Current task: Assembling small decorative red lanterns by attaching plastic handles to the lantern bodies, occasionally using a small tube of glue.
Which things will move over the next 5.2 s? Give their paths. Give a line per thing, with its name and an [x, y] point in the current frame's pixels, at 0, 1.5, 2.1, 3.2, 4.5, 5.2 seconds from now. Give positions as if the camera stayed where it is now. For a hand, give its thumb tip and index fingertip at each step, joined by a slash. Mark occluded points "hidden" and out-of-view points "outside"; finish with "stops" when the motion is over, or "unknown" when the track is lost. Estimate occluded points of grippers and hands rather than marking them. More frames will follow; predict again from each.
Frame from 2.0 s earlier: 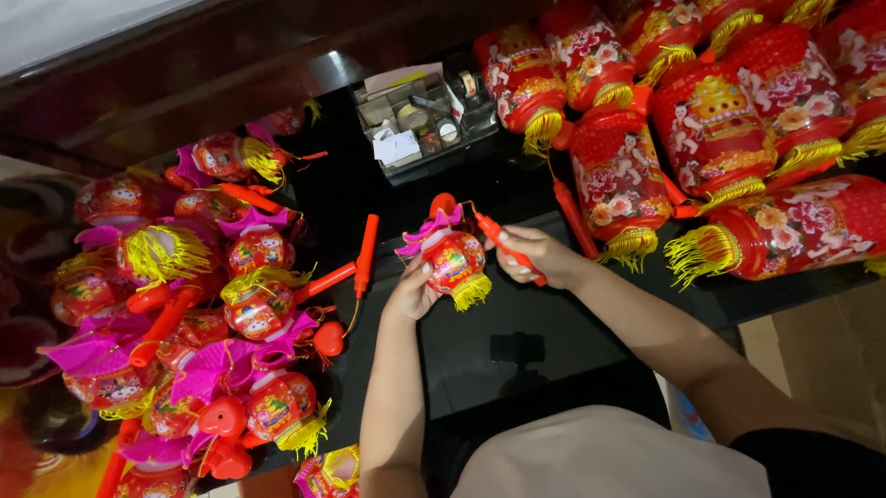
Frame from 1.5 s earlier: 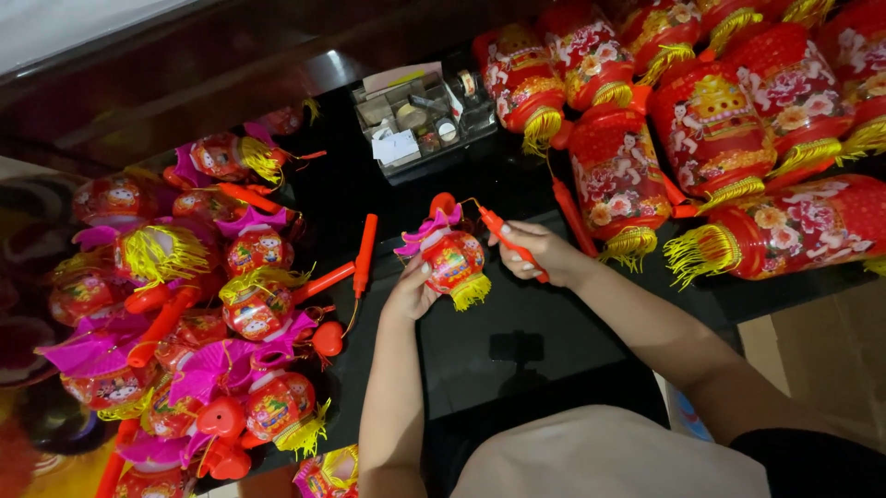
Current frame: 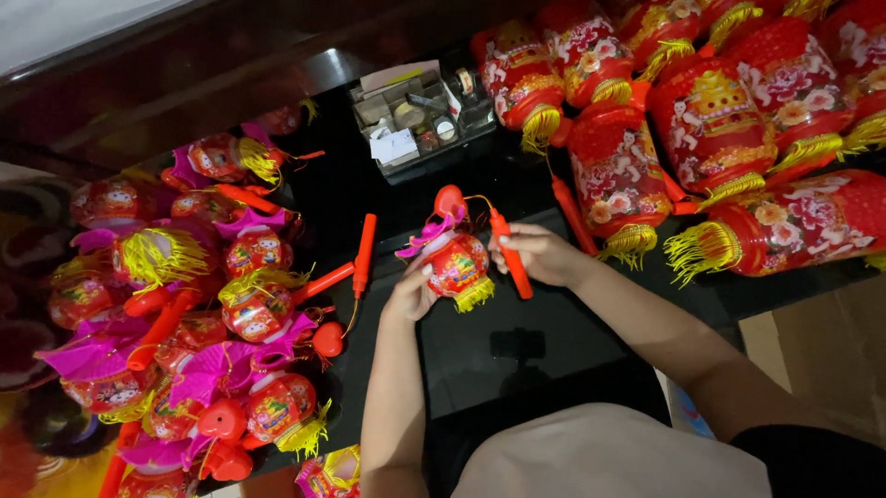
small round red lantern with pink top and yellow tassel: [455, 264] [454, 266] [454, 267] [494, 333] [369, 265] [369, 265]
red plastic lantern handle: [511, 255] [521, 249] [521, 250] [525, 276] [523, 256] [518, 255]
left hand: [433, 264]/[448, 234] [432, 263]/[449, 249] [433, 264]/[450, 246] [486, 327]/[487, 299] [512, 320]/[503, 303] [504, 242]/[513, 221]
right hand: [499, 244]/[493, 242] [503, 228]/[502, 243] [502, 229]/[502, 244] [543, 288]/[519, 284] [512, 237]/[503, 256] [515, 241]/[513, 273]

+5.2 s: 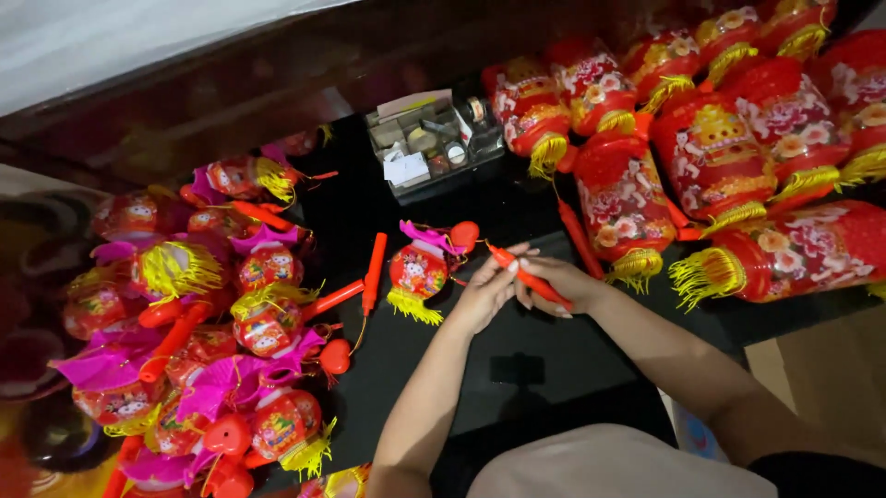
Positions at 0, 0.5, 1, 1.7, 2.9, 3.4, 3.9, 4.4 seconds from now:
red plastic lantern handle: [530, 278] [522, 272] [512, 268] [507, 260] [511, 258] [516, 255] stops
left hand: [518, 265]/[526, 245] [505, 261]/[513, 248] [509, 268]/[508, 250] [487, 252]/[489, 244] [487, 247]/[488, 245] [487, 252]/[494, 234] [483, 249]/[491, 249] [482, 250]/[489, 231]
right hand: [527, 264]/[524, 296] [520, 262]/[521, 290] [513, 280]/[512, 280] [520, 274]/[527, 263] [521, 267]/[530, 260] [529, 263]/[536, 254] [526, 263]/[532, 255] [529, 262]/[537, 248]

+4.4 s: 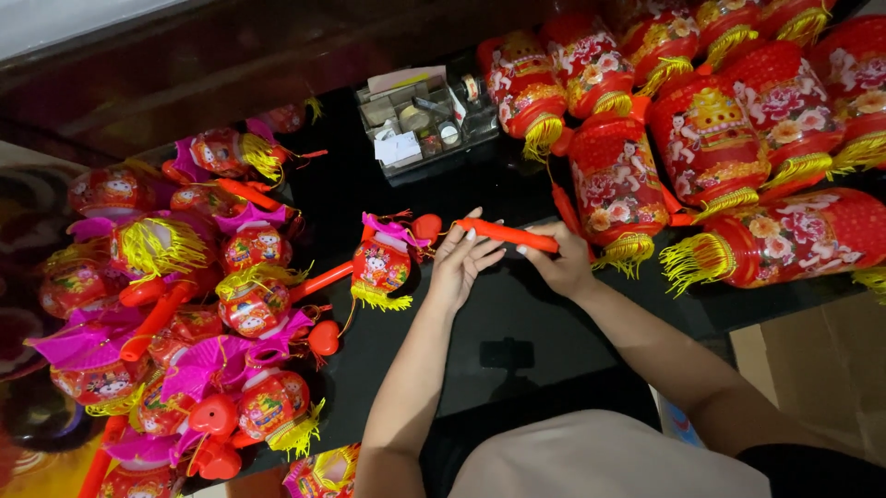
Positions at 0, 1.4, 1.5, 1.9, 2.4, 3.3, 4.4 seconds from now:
red plastic lantern handle: [507, 234] [503, 243] [502, 246] [509, 241] [504, 251] [494, 232] [481, 242]
small blue and white tube: hidden hidden hidden hidden hidden [481, 268] [477, 247]
left hand: [472, 232]/[480, 213] [471, 231]/[478, 234] [471, 230]/[476, 235] [472, 237]/[482, 211] [463, 227]/[475, 234] [472, 228]/[496, 228] [457, 231]/[470, 219]
right hand: [519, 245]/[528, 231] [517, 252]/[524, 241] [515, 258]/[522, 246] [524, 252]/[530, 238] [515, 265]/[519, 252] [491, 209]/[499, 202] [472, 257]/[473, 234]

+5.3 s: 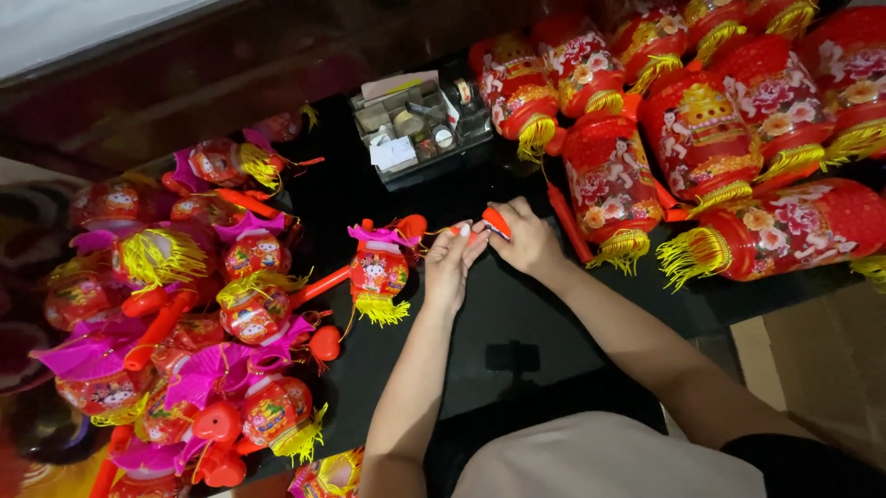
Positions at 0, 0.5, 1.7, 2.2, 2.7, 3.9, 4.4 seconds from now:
red plastic lantern handle: [496, 223] [507, 246] [486, 249] stops
left hand: [467, 228]/[471, 223] [451, 226]/[461, 220] [456, 234]/[459, 224] [461, 235]/[461, 223] [466, 239]/[461, 222] [478, 247]/[468, 223] [479, 251]/[469, 226]
right hand: [490, 234]/[492, 208] [496, 257]/[499, 238] [498, 258]/[501, 259] [497, 260]/[496, 255] [500, 264]/[502, 254] [497, 260]/[490, 243] [499, 261]/[486, 256]

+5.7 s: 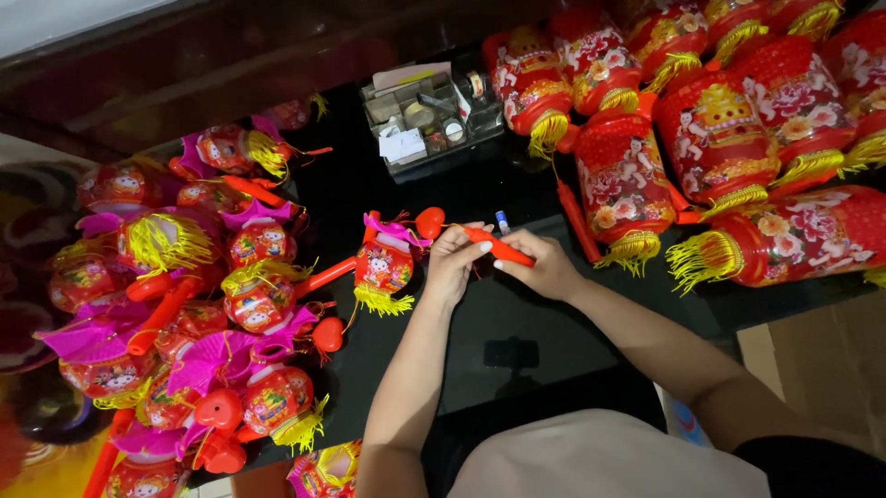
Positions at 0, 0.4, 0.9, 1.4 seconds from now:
right hand: [494, 268]/[497, 243] [505, 247]/[495, 258] [509, 248]/[494, 253] [500, 261]/[496, 250]

